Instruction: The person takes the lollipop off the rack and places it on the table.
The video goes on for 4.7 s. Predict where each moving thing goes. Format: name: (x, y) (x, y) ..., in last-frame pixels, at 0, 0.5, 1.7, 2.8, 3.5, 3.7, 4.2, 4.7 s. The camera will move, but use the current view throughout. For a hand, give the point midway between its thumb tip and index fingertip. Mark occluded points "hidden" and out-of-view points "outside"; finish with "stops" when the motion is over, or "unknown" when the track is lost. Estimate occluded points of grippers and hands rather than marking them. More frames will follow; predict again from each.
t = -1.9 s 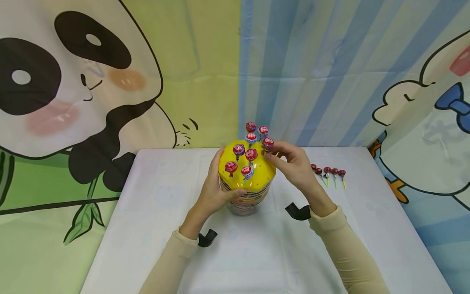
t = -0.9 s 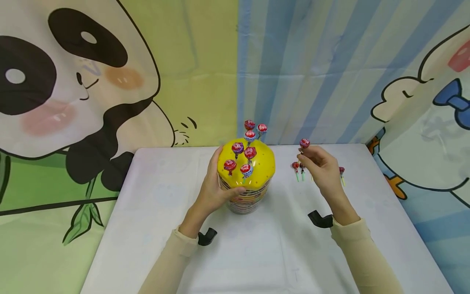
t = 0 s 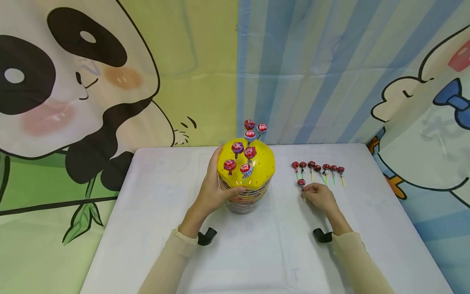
blue and red lollipop: (246, 170) (246, 170) (246, 170) (244, 173) (269, 163) (284, 162) (310, 172) (310, 185)
right hand: (302, 192) (301, 193) (267, 174) (242, 181) (265, 171) (280, 172) (307, 180) (309, 192)

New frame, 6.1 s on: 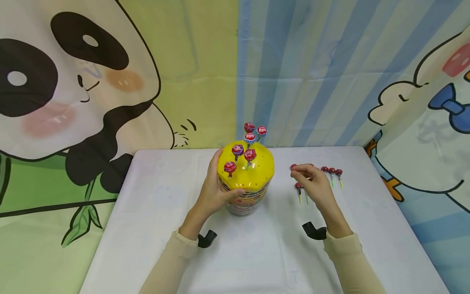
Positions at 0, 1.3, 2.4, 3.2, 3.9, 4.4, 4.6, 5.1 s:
red lollipop with green stick: (250, 156) (248, 155) (313, 162) (315, 188) stops
right hand: (291, 172) (246, 166) (307, 173) (315, 196) (315, 195) (305, 175) (293, 169) (251, 175)

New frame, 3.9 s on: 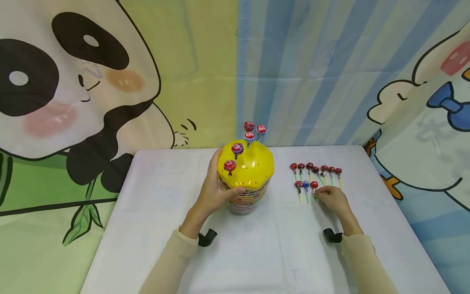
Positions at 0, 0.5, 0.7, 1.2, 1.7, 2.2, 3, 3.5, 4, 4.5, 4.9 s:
red lollipop with yellow stick: (230, 167) (230, 167) (230, 167) (230, 167) (229, 168) (231, 167) (286, 157) (321, 173) (323, 188) stops
right hand: (315, 194) (304, 174) (292, 167) (251, 174) (229, 178) (229, 175) (283, 168) (319, 180) (323, 194) stops

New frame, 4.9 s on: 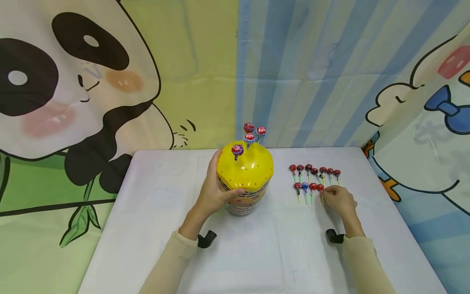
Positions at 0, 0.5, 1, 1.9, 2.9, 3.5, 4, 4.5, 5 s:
blue and red lollipop: (261, 131) (261, 131) (261, 131) (270, 128) (323, 162) (328, 188) stops
right hand: (322, 193) (297, 161) (263, 145) (264, 139) (320, 171) (330, 196) (330, 198) (320, 173) (272, 153)

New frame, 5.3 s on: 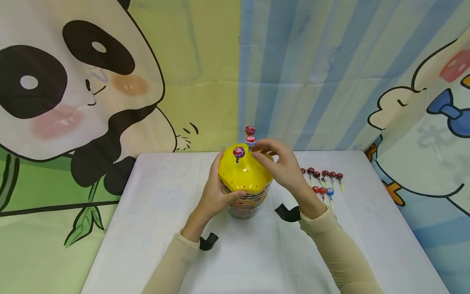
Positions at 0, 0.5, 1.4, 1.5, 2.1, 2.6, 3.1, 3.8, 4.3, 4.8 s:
blue and red lollipop: (250, 141) (250, 143) (257, 139) (264, 141) (326, 160) (342, 184) (338, 194) stops
right hand: (253, 151) (247, 152) (255, 153) (262, 154) (323, 170) (341, 193) (339, 204) (341, 202) (299, 169) (253, 164)

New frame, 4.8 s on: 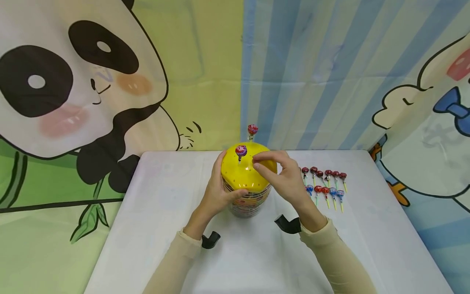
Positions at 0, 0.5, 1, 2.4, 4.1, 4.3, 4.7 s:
purple lollipop: (241, 152) (240, 152) (241, 149) (341, 167) (348, 195) stops
right hand: (255, 163) (238, 163) (238, 161) (339, 176) (349, 195) (324, 169) (289, 151)

